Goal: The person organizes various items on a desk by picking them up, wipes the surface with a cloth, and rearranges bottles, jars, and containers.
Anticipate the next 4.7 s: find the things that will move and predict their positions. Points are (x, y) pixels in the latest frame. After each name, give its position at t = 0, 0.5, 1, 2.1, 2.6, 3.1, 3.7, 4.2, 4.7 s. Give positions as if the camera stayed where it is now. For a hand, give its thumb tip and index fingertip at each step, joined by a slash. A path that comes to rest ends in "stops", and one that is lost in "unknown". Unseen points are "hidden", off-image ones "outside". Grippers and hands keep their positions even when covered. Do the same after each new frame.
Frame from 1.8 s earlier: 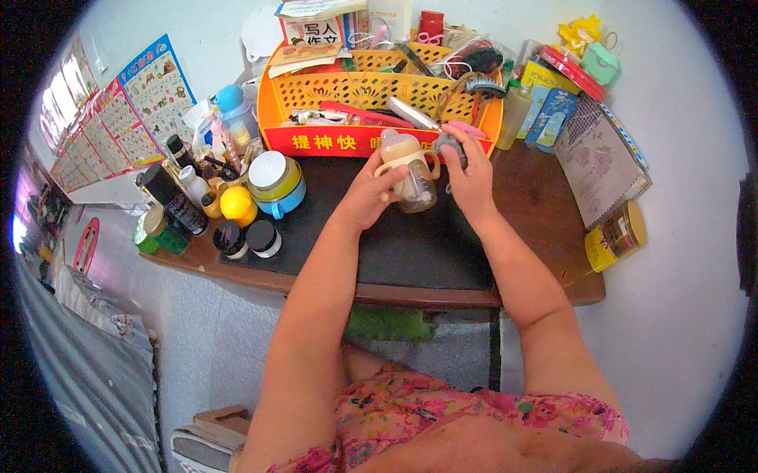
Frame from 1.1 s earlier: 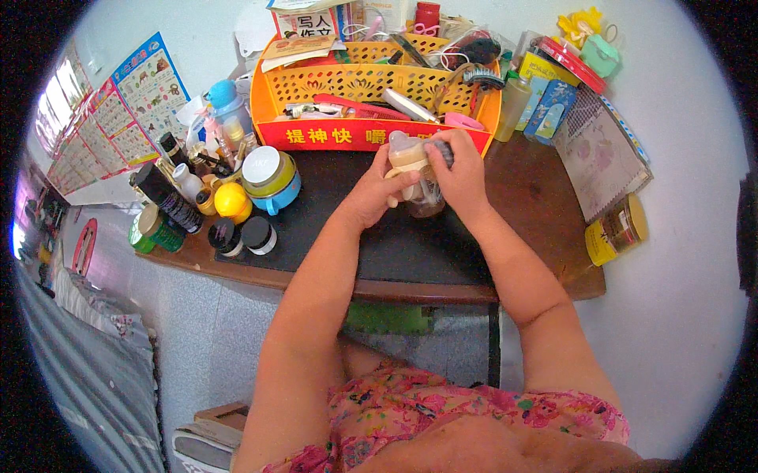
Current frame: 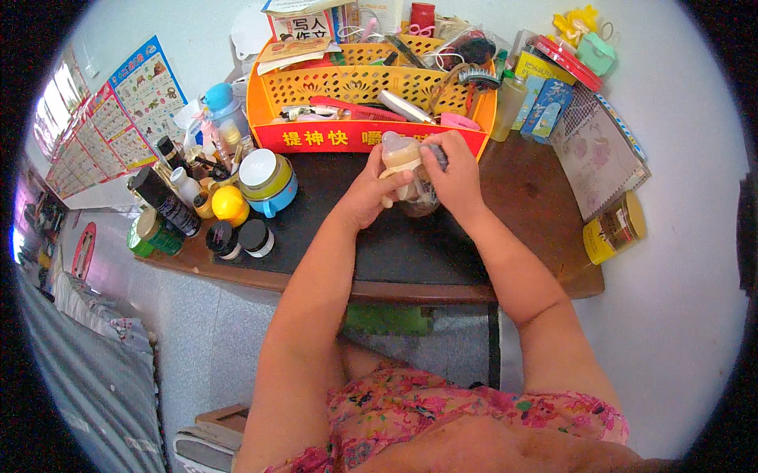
baby bottle with cream handles: (409, 175) (413, 175) (410, 175) (411, 175) (408, 175) (399, 168) (545, 117) (537, 132) (531, 125)
gray striped cloth: (437, 157) (442, 155) (437, 166) (441, 163) (435, 164) (448, 185) (540, 166) (526, 171) (526, 166)
left hand: (411, 173)/(396, 142) (413, 171)/(399, 142) (413, 171)/(399, 141) (415, 175)/(400, 142) (411, 173)/(398, 142) (375, 156)/(387, 136) (365, 143)/(386, 142) (369, 145)/(389, 145) (376, 145)/(396, 145)
right hand: (422, 151)/(427, 143) (428, 146)/(432, 139) (422, 158)/(427, 151) (425, 156)/(432, 149) (423, 155)/(427, 150) (421, 150)/(416, 155) (561, 129)/(560, 132) (543, 144)/(547, 148) (540, 136)/(545, 139)

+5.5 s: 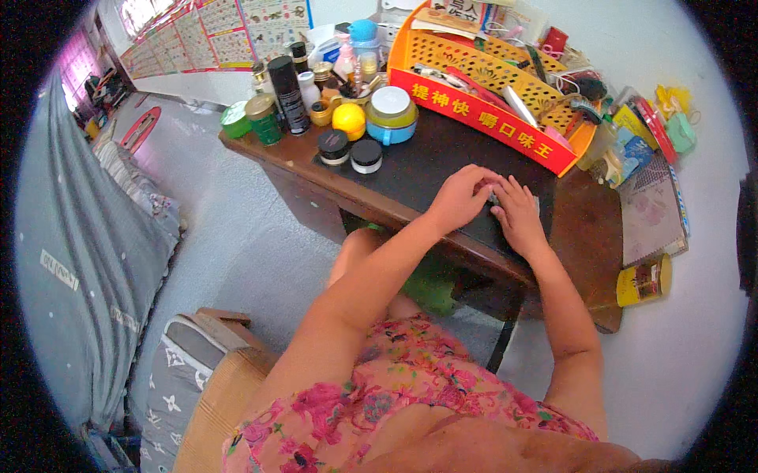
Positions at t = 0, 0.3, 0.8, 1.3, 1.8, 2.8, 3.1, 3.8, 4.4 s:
gray striped cloth: (497, 199) (475, 172) (455, 164) (479, 162) (486, 143) (469, 223) (505, 231) (575, 214) (571, 207)
blue and green cup with white lid: (392, 115) (392, 115) (390, 110) (426, 132) (466, 165) (465, 167) (491, 179) (581, 179) (588, 169)
left hand: (487, 185)/(493, 177) (405, 181)/(415, 176) (399, 136)/(380, 125) (428, 160)/(419, 149) (448, 194)/(445, 182) (428, 188)/(435, 186) (424, 187)/(430, 186) (434, 191)/(439, 189) (412, 186)/(418, 180)
right hand: (491, 209)/(491, 182) (460, 179)/(464, 153) (449, 173)/(444, 151) (480, 163)/(476, 145) (491, 148)/(486, 130) (465, 190)/(470, 196) (504, 198)/(503, 206) (581, 192)/(577, 200) (581, 181)/(591, 190)

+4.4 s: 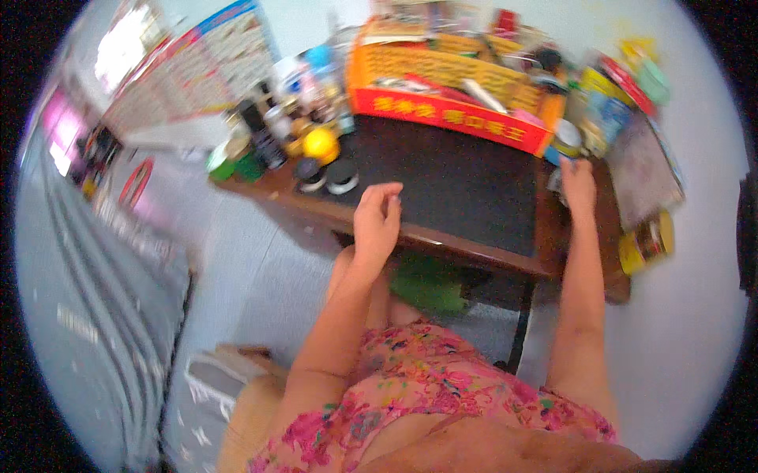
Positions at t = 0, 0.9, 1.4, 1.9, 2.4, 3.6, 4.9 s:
gray striped cloth: (557, 183) (449, 178) (449, 178) (449, 178) (449, 178) (449, 178) (394, 249)
small white jar with black lid: (341, 176) (342, 176) (418, 168) (511, 169) stops
small dark jar with black lid: (309, 174) (310, 171) (304, 174) (470, 181) (500, 189) stops
green jar with gold lid: (245, 160) (245, 160) (245, 160) (245, 160) (245, 160) (238, 157) (371, 278)
left hand: (389, 196)/(394, 189) (321, 179)/(284, 156) (319, 176)/(283, 160) (474, 200)/(455, 160) (498, 209)/(485, 171) (258, 154)/(214, 158) (389, 291)/(343, 253)
right hand: (561, 156)/(574, 162) (340, 194)/(350, 161) (406, 182)/(420, 150) (501, 173)/(519, 152) (506, 176)/(521, 155) (524, 169)/(520, 154) (393, 246)/(373, 243)

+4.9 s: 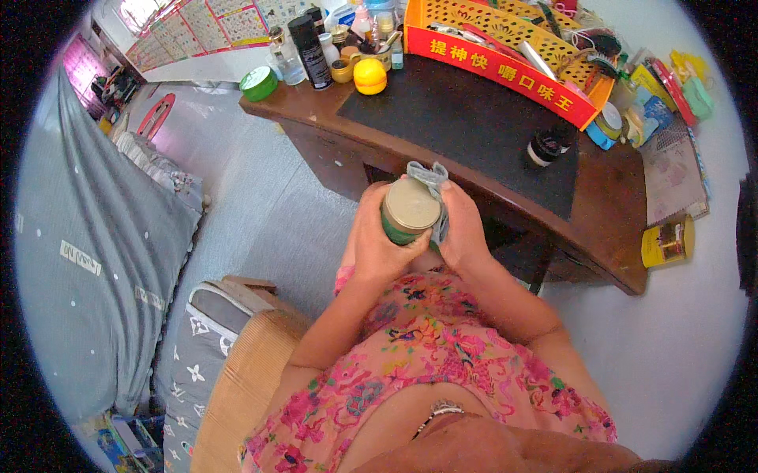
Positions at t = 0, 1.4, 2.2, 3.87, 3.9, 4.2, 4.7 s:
gray striped cloth: (434, 189) (488, 125) stops
small dark jar with black lid: (542, 149) (542, 149) (542, 149) (657, 135) stops
green jar with gold lid: (410, 212) (643, 163) (645, 155) (645, 149) stops
left hand: (425, 229)/(386, 181) (475, 152)/(476, 122) (467, 137)/(468, 122) stops
right hand: (438, 183)/(416, 177) (635, 154)/(654, 172) (637, 162)/(645, 165) (648, 132)/(664, 139) (648, 132)/(664, 140) (642, 155)/(655, 166) (631, 150)/(650, 166)

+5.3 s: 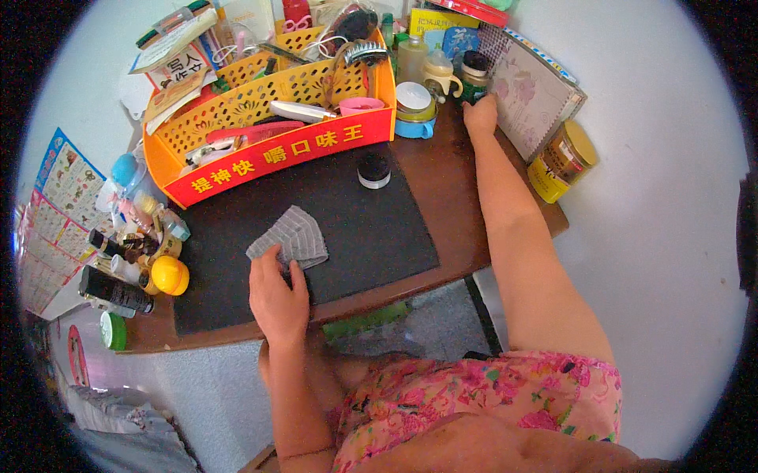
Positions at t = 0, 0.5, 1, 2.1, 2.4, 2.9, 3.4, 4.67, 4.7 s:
gray striped cloth: (291, 238) (291, 238) (291, 238) (294, 262) (449, 161) (283, 179) (436, 238) (468, 121) (466, 119)
small white jar with black lid: (374, 170) (375, 164) (474, 48) (488, 58) stops
left hand: (289, 262)/(275, 247) (292, 257)/(278, 241) (297, 257)/(282, 242) (247, 266)/(232, 247) (231, 267)/(223, 254) (240, 257)/(232, 247) (228, 276)/(224, 260) stops
right hand: (461, 101)/(484, 96) (367, 173)/(375, 133) (459, 46)/(479, 34) (312, 293)/(289, 269) (440, 184)/(444, 157) (272, 203)/(277, 185) (443, 252)/(438, 231) (462, 124)/(467, 111) (462, 123)/(468, 111)

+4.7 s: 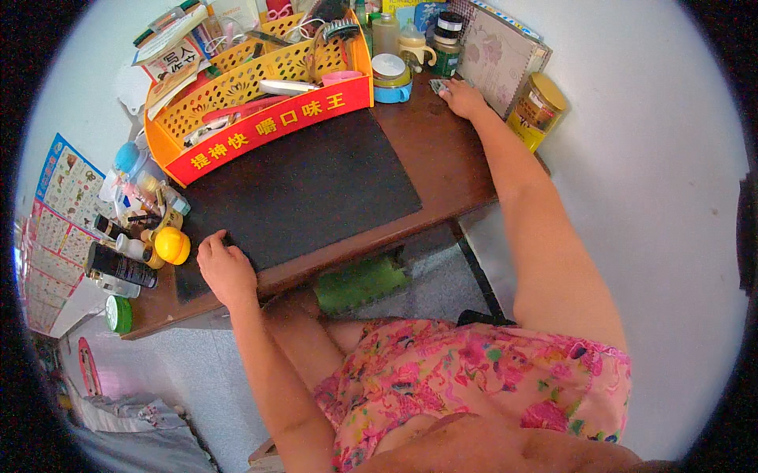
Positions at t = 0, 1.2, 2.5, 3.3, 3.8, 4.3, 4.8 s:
gray striped cloth: (442, 88) (424, 108) (458, 129) (349, 235) (516, 174) (364, 222) (341, 198)
left hand: (224, 247)/(218, 232) (273, 210)/(254, 201) (269, 215)/(250, 206) (265, 218)/(248, 208) (270, 217)/(250, 207) (272, 213)/(252, 205) (263, 220)/(250, 210)
right hand: (438, 91)/(443, 80) (414, 114)/(419, 99) (459, 140)/(455, 122) (363, 256)/(338, 248) (522, 192)/(509, 167) (380, 247)/(350, 225) (345, 227)/(332, 201)

